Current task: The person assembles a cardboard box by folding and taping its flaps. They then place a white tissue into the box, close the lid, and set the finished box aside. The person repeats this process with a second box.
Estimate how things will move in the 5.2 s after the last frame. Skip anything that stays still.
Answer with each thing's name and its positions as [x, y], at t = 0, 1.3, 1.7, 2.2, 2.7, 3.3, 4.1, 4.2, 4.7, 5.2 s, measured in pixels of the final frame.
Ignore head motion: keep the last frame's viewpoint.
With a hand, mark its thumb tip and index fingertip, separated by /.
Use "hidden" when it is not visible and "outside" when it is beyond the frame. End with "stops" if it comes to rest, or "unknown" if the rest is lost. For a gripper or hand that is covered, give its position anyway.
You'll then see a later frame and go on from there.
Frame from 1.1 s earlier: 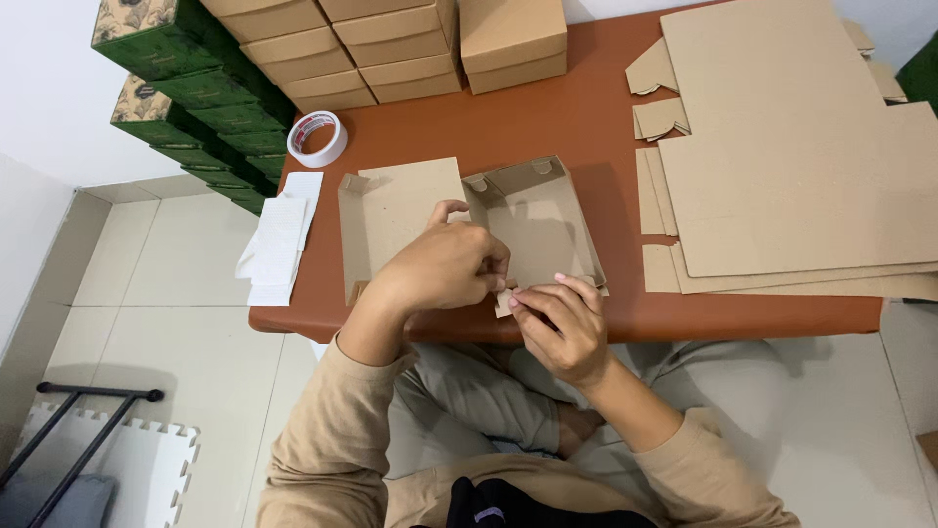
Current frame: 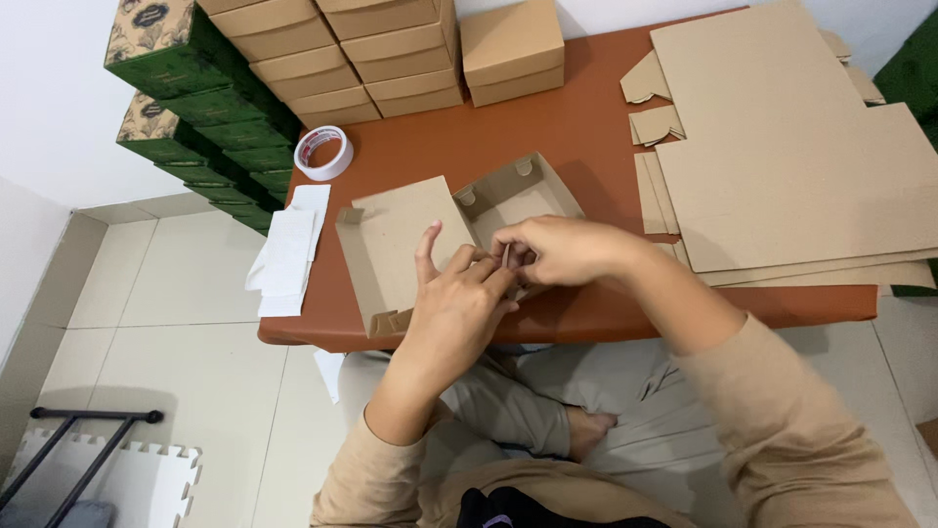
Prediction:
open brown cardboard box with hinged lid: [463, 229] [458, 248] [465, 246] [463, 238] [456, 230] [457, 230] [460, 221] [463, 216] [491, 214] [484, 211]
left hand: [509, 307]/[505, 288] [416, 360]/[400, 327] [417, 353]/[421, 352] [424, 334]/[423, 335] [424, 330]/[430, 331] [443, 326]/[439, 327] [441, 323]/[442, 307] [426, 321]/[434, 304] [410, 323]/[435, 301] [426, 323]/[440, 306]
right hand: [518, 280]/[498, 271] [505, 313]/[495, 241] [445, 335]/[439, 340] [458, 340]/[458, 349] [452, 332]/[457, 347] [450, 318]/[457, 339] [463, 312]/[450, 325] [464, 309]/[453, 318] [445, 293]/[426, 287] [441, 307]/[427, 311]

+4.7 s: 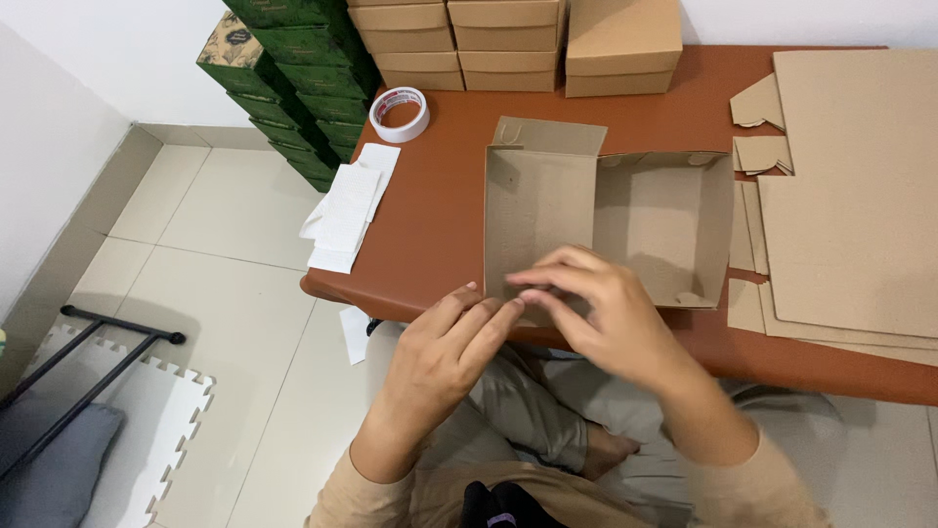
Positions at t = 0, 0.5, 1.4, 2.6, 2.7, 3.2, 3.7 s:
open brown cardboard box with hinged lid: [598, 220] [589, 216] [538, 250] [590, 274] [584, 268] [573, 253] [551, 241]
left hand: [485, 315]/[517, 299] [505, 320]/[521, 305] [454, 327]/[443, 256] [635, 358]/[618, 353] [640, 346]/[623, 345] [683, 321]/[690, 300] [628, 298]/[632, 293]
right hand: [528, 292]/[507, 282] [515, 304]/[499, 305] [591, 301]/[596, 323] [663, 361]/[658, 322] [689, 366]/[670, 348] [696, 344]/[691, 339] [665, 319]/[662, 335]

